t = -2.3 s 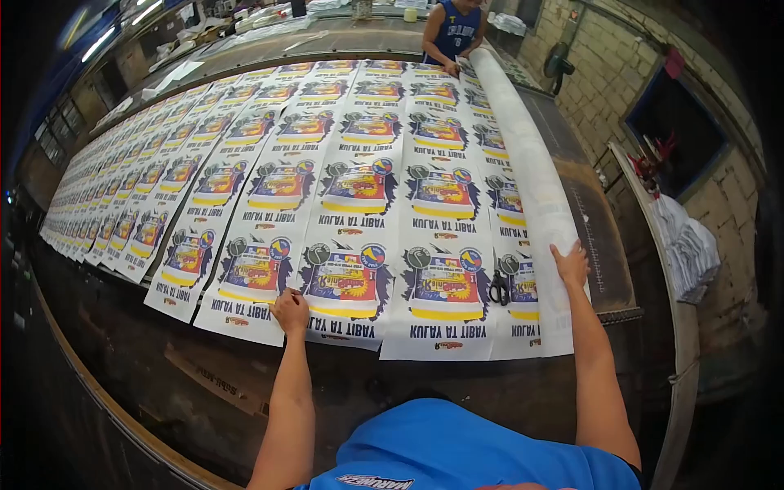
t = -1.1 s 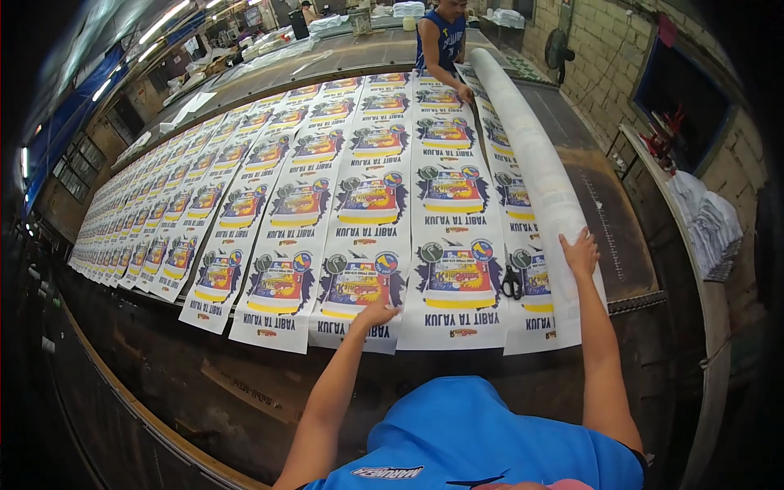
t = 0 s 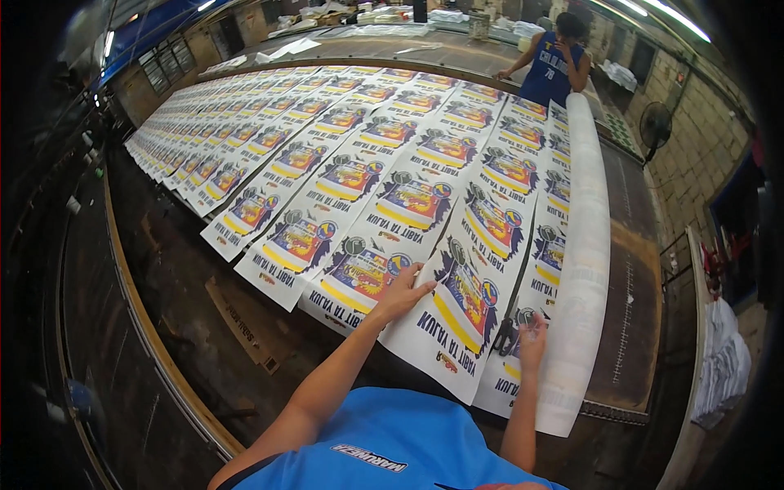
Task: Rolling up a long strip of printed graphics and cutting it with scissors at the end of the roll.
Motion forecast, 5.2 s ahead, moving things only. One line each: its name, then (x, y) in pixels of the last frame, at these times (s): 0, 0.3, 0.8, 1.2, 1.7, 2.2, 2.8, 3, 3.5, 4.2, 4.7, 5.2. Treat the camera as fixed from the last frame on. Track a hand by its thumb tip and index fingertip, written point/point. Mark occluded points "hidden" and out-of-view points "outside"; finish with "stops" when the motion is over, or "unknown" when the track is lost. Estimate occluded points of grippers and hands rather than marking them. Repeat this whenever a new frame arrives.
stack of printed strips: (492, 223) (485, 219) (468, 208) (424, 197) (418, 181) (420, 201) (395, 181) (377, 183) (362, 175) (335, 160) (287, 154) (312, 139)
left hand: (433, 283)/(429, 268) (422, 283)/(419, 273) (383, 266)/(385, 253) (341, 247)/(351, 236) (329, 269)/(327, 262) (331, 280)/(328, 270) (305, 253)/(309, 257) (285, 246)/(286, 247) (264, 214)/(268, 216) (219, 176)/(223, 176) (195, 157)/(200, 159) (199, 151)/(204, 154)
right hand: (520, 328)/(534, 316) (482, 341)/(491, 334) (465, 323)/(463, 318) (426, 313)/(434, 310) (424, 299)/(418, 302) (405, 298)/(406, 295) (364, 257)/(368, 250) (358, 266)/(360, 262) (347, 254)/(341, 253) (327, 256)/(344, 257) (358, 255)/(381, 248) (330, 262)/(338, 259)

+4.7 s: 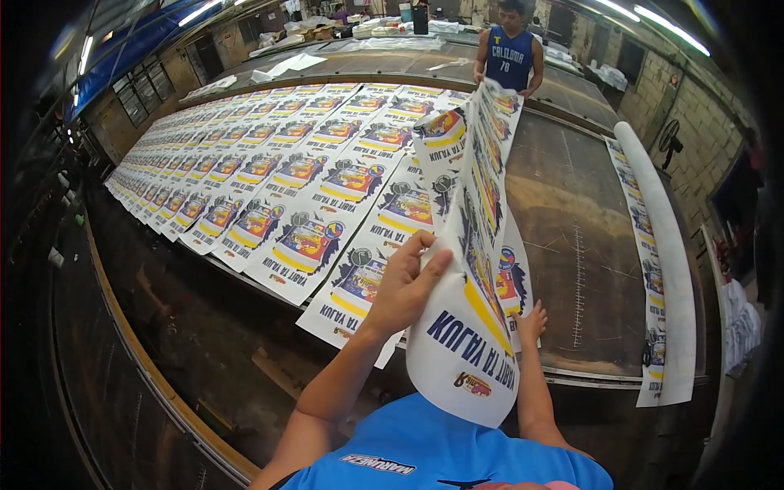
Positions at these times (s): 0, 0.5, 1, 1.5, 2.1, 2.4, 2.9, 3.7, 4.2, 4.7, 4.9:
stack of printed strips: (484, 220) (515, 204) (556, 192) (483, 202) (465, 235) (448, 233) (408, 211) (381, 156) (347, 185) (326, 179) (306, 177)
left hand: (447, 254)/(447, 254) (476, 247)/(478, 250) (507, 253)/(509, 252) (380, 285)/(378, 283) (382, 322)/(374, 318) (375, 300)/(370, 292) (332, 288)/(326, 282) (316, 223)/(321, 220) (285, 259)/(284, 250) (286, 261)/(288, 256) (274, 252)/(285, 256)
right hand: (516, 316)/(536, 304) (500, 332)/(500, 326) (486, 345)/(485, 338) (463, 362)/(458, 355) (467, 359)/(462, 351) (463, 350)/(459, 346) (418, 327)/(429, 322) (400, 237)/(405, 234) (339, 284)/(343, 284) (314, 255)/(319, 252) (291, 229)/(296, 225)

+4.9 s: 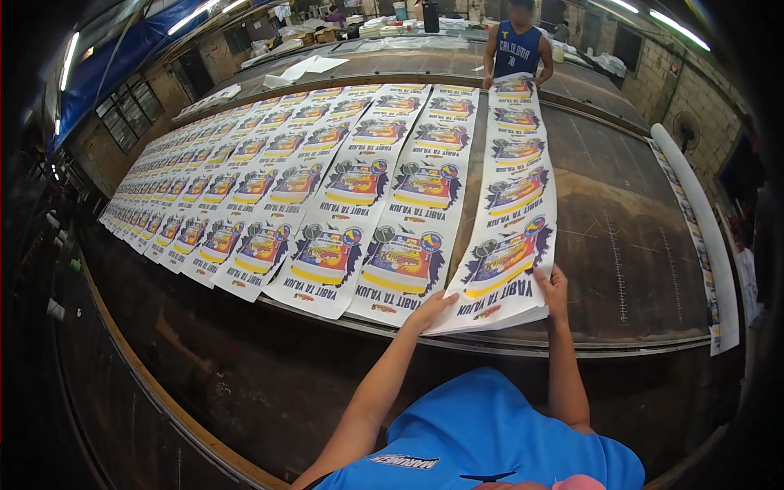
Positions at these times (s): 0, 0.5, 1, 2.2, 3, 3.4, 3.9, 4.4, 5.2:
stack of printed strips: (514, 202) (462, 176) (425, 192) (397, 167) (346, 169) (356, 182) (334, 180) (273, 166) (276, 185)
left hand: (458, 295)/(458, 296) (389, 263)/(377, 243) (356, 293)/(349, 284) (354, 279)/(356, 279) (301, 264)/(305, 265) (314, 269)/(318, 273) (304, 270)/(306, 270) (260, 256)/(261, 258) (229, 262)/(231, 262)
right hand: (537, 269)/(534, 264) (485, 277)/(496, 263) (443, 310)/(456, 308) (406, 261)/(411, 257) (332, 270)/(338, 266) (377, 298)/(390, 297) (338, 268)/(345, 263) (256, 232)/(263, 224) (271, 281)/(285, 279)

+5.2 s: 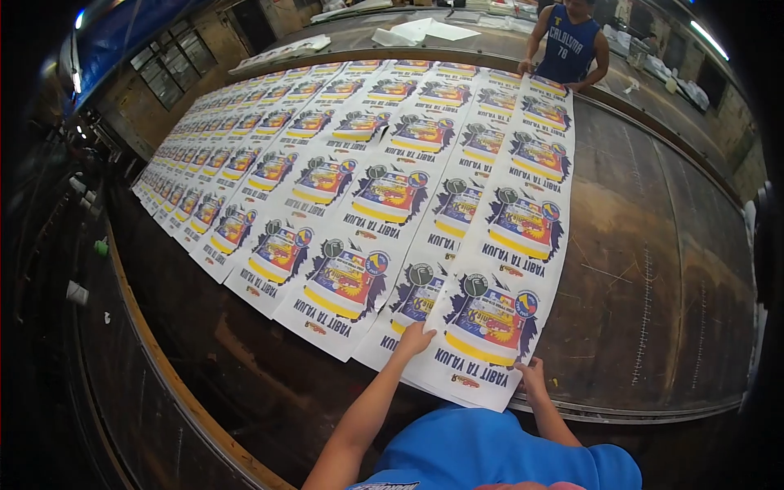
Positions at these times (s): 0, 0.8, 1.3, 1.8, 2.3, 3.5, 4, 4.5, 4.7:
stack of printed strips: (521, 223) (471, 214) (431, 202) (370, 205) (354, 192) (290, 178) (250, 168) (251, 179) (253, 176)
left hand: (436, 331)/(427, 324) (398, 329)/(384, 313) (357, 283)/(359, 268) (310, 289)/(304, 279) (296, 273)/(298, 262) (250, 244)/(254, 240) (221, 228)/(225, 224) (226, 244)/(226, 241) (224, 247)/(226, 244)
right hand: (517, 365)/(525, 357) (481, 349)/(494, 343) (441, 336)/(443, 329) (390, 319)/(406, 308) (381, 298)/(383, 294) (324, 274)/(334, 273) (268, 254)/(277, 248) (262, 260)/(275, 256) (257, 259)/(263, 260)

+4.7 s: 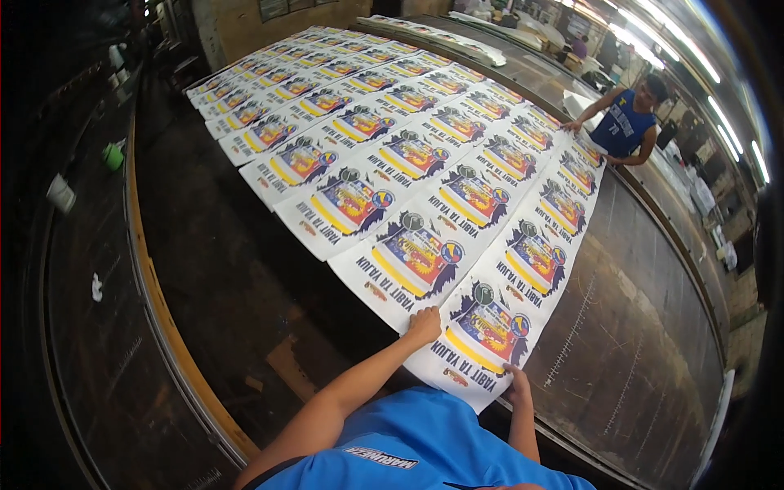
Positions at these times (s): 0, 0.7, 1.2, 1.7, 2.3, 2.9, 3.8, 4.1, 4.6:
stack of printed strips: (535, 257) (560, 214) (468, 197) (461, 196) (458, 159) (404, 143) (418, 146) (405, 141) (387, 131)
left hand: (436, 323)/(432, 316) (438, 289)/(436, 293) (371, 256)/(364, 237) (375, 263)/(372, 253) (371, 248)/(381, 243) (290, 202)/(295, 193) (313, 214)/(319, 212) (312, 219)/(317, 213) (317, 219)/(325, 221)
right hand: (506, 367)/(503, 366) (518, 294)/(522, 283) (437, 303)/(440, 304) (438, 310)/(445, 310) (432, 227)/(439, 225) (346, 236)/(356, 237) (377, 261)/(385, 261) (381, 253)/(395, 260) (370, 210)/(371, 214)

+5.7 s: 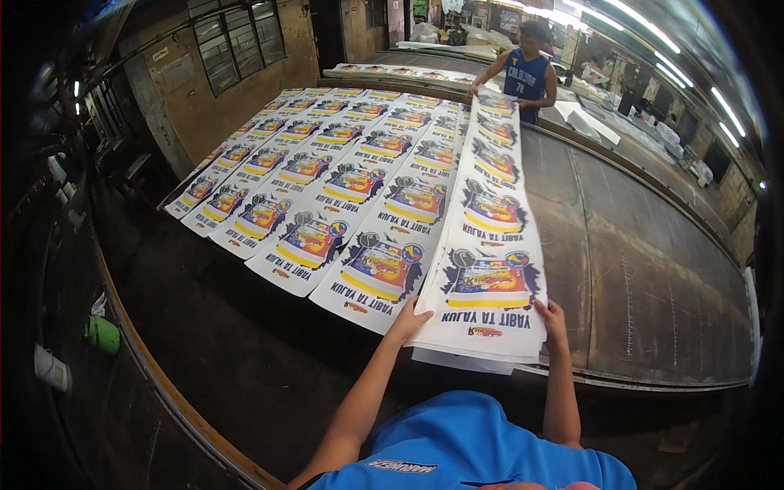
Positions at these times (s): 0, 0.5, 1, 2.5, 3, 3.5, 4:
stack of printed strips: (492, 214) (482, 226) (470, 221) (396, 159) (337, 151) (346, 184) (317, 160)
left hand: (434, 313)/(425, 300) (437, 332)/(420, 310) (419, 301)/(413, 293) (292, 236)/(309, 249) (278, 224)/(288, 229) (287, 261)/(286, 256) (273, 249)/(280, 251)
right hand: (537, 302)/(533, 303) (515, 336)/(527, 331) (494, 336)/(488, 332) (344, 215)/(357, 207) (330, 228)/(341, 222) (342, 279)/(348, 278) (291, 204)/(296, 204)

